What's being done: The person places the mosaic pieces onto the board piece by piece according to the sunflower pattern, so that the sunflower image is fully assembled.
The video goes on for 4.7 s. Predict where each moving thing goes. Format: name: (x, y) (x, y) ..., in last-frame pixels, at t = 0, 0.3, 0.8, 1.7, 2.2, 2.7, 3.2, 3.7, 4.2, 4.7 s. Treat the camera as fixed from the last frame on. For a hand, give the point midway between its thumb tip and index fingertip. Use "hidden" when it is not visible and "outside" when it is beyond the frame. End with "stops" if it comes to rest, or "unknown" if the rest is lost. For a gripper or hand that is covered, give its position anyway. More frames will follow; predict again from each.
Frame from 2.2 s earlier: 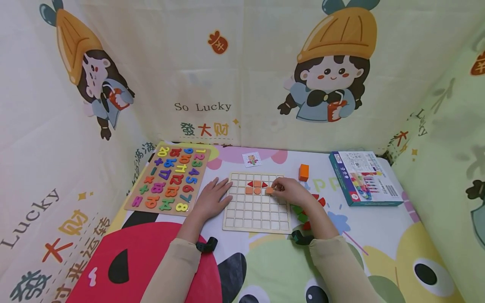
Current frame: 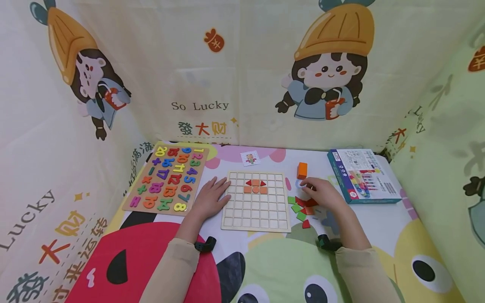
red triangle tile: (298, 199) (298, 199) (298, 199) (298, 199) (300, 197) (299, 196) (288, 192) (264, 192) (251, 195) (248, 196)
right hand: (302, 190) (313, 192) (315, 195) (298, 200) (301, 199) (301, 198) (290, 194) (266, 193) (250, 198) (249, 199)

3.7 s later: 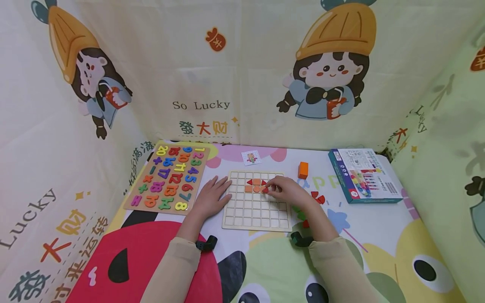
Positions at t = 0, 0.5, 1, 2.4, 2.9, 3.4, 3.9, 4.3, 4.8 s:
red triangle tile: (265, 191) (252, 195) stops
right hand: (267, 193) (252, 197) (250, 199) (260, 194) (293, 188) (316, 202) (316, 211) stops

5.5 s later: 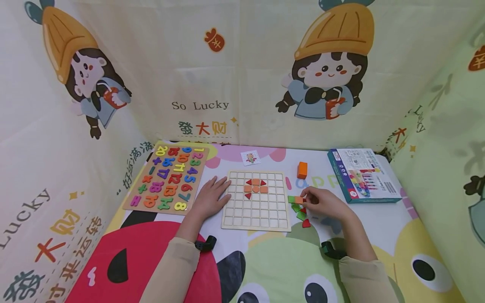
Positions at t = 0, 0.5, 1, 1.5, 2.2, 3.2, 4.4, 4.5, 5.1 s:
orange square tile: (299, 200) (273, 194) (260, 195) (256, 196) stops
right hand: (302, 204) (277, 197) (263, 198) (259, 198) (261, 198) (314, 193) (308, 213) stops

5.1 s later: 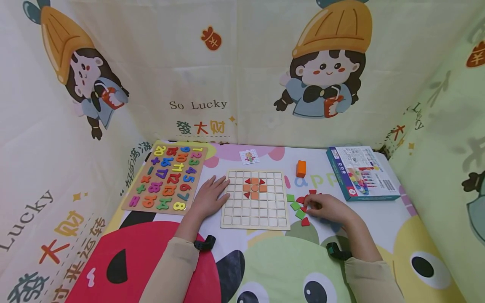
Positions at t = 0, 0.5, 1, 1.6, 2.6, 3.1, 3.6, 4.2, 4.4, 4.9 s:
red triangle tile: (304, 209) (304, 209) (305, 207) (285, 198) (263, 195) stops
right hand: (307, 213) (307, 213) (307, 212) (286, 202) (262, 199) (261, 199) (264, 197) (264, 197) (266, 196) (295, 195)

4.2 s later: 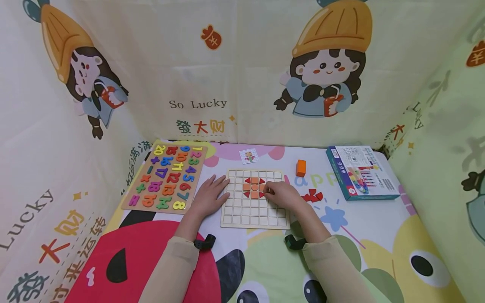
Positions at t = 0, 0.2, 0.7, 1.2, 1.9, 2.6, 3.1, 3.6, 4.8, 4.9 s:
green square tile: (290, 197) (290, 197) (290, 197) (290, 197) (290, 197) (292, 194) (292, 194) (287, 192) (255, 201) (255, 202)
right hand: (264, 197) (266, 196) (295, 195) (297, 200) (294, 199) (294, 197) (295, 197) (290, 196) (256, 205) (256, 205)

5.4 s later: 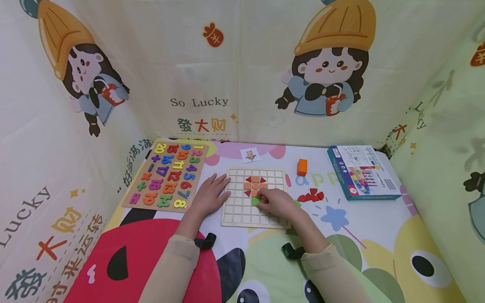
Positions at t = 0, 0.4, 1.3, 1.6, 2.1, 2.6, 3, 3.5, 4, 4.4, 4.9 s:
green square tile: (296, 205) (296, 205) (296, 205) (296, 205) (296, 205) (296, 204) (296, 204) (294, 200) (284, 198) (271, 203) (261, 207)
right hand: (257, 205) (258, 203) (293, 200) (300, 203) (299, 206) (299, 207) (299, 207) (298, 204) (288, 202) (275, 206) (263, 211)

